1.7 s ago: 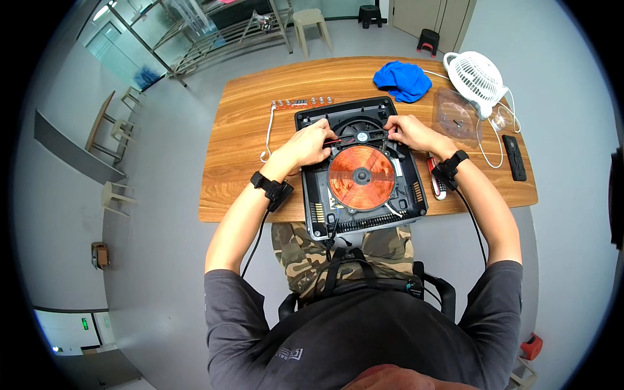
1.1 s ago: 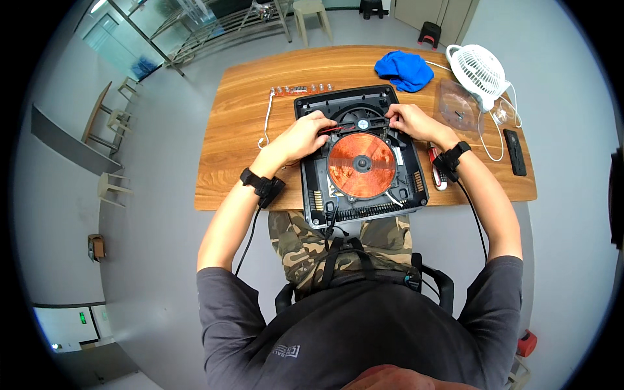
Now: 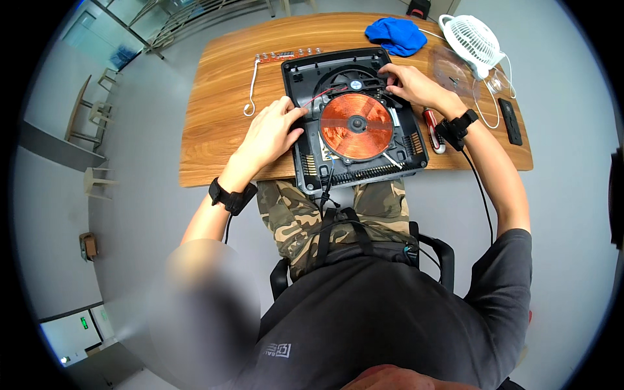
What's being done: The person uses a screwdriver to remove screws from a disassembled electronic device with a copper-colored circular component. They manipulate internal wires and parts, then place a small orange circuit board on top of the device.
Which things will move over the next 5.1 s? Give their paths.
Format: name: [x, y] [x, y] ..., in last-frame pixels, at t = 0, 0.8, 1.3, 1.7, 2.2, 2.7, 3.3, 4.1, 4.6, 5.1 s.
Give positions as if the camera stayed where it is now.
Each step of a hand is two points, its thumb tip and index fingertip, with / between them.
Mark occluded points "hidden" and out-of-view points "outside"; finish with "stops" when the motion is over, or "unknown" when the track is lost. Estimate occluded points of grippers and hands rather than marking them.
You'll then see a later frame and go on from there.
thin red and black wire: [305, 104] [302, 107] [313, 99] [291, 122] [289, 114] [298, 115] [303, 114] stops
left hand: [298, 132]/[306, 113] [322, 139]/[331, 130] [314, 129]/[317, 113] [281, 131]/[282, 122] [284, 129]/[286, 118] [304, 148]/[308, 140] [304, 140]/[302, 135] [305, 143]/[304, 139] [311, 149]/[311, 144] [317, 147]/[314, 143]
right hand: [388, 88]/[381, 73] [392, 108]/[388, 93] [393, 109]/[389, 93] [392, 108]/[387, 93] [374, 99]/[367, 87] [349, 109]/[334, 91] [350, 113]/[332, 95] stops

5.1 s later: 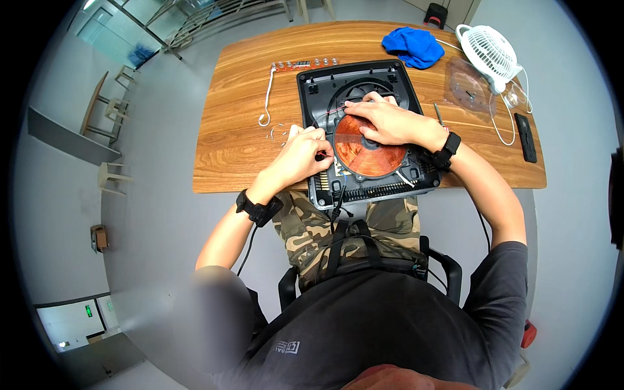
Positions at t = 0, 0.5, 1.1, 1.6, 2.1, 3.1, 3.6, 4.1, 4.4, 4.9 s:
thin red and black wire: [316, 124] [317, 124] [317, 124] [319, 124] [319, 123] [324, 118] [319, 136] [323, 135] [322, 134] [326, 131]
left hand: [330, 161]/[327, 157] [329, 163]/[328, 160] [330, 163]/[329, 159] [331, 164]/[329, 160] [330, 163]/[329, 157] [329, 165]/[321, 147] [320, 168]/[319, 164] [325, 171]/[324, 168] [318, 140]/[318, 131] [322, 139]/[321, 129]

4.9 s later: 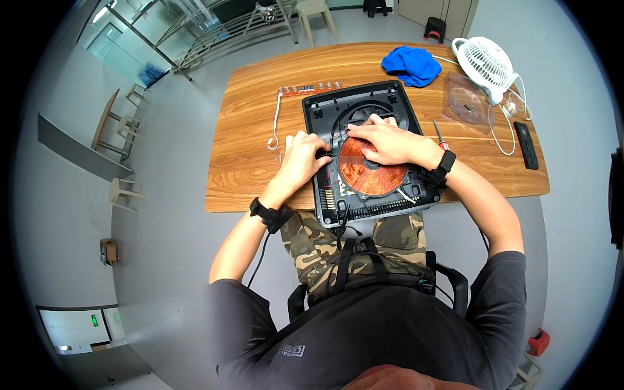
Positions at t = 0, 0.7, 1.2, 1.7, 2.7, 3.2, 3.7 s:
left hand: [328, 160]/[326, 152] [322, 159]/[323, 149] [317, 160]/[322, 156] [302, 139]/[304, 136] [274, 128]/[264, 125] [287, 99]/[292, 84] [285, 102]/[282, 98]

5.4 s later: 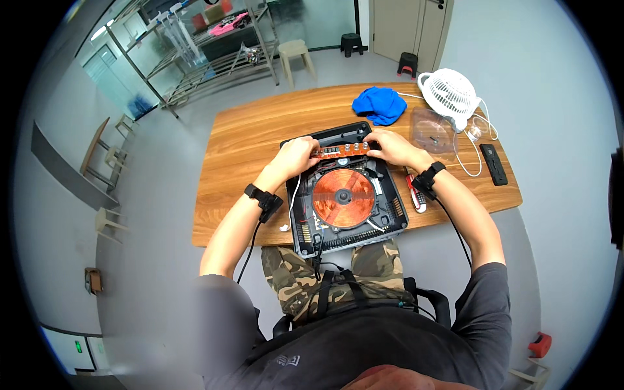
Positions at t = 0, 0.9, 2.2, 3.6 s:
orange circuit board with white cable: [340, 150] [335, 136] [327, 140] [327, 140]
left hand: [317, 159]/[316, 152] [311, 151]/[313, 140] [293, 159]/[292, 146] [293, 160]/[294, 154]
right hand: [370, 154]/[367, 140] [364, 140]/[359, 130] stops

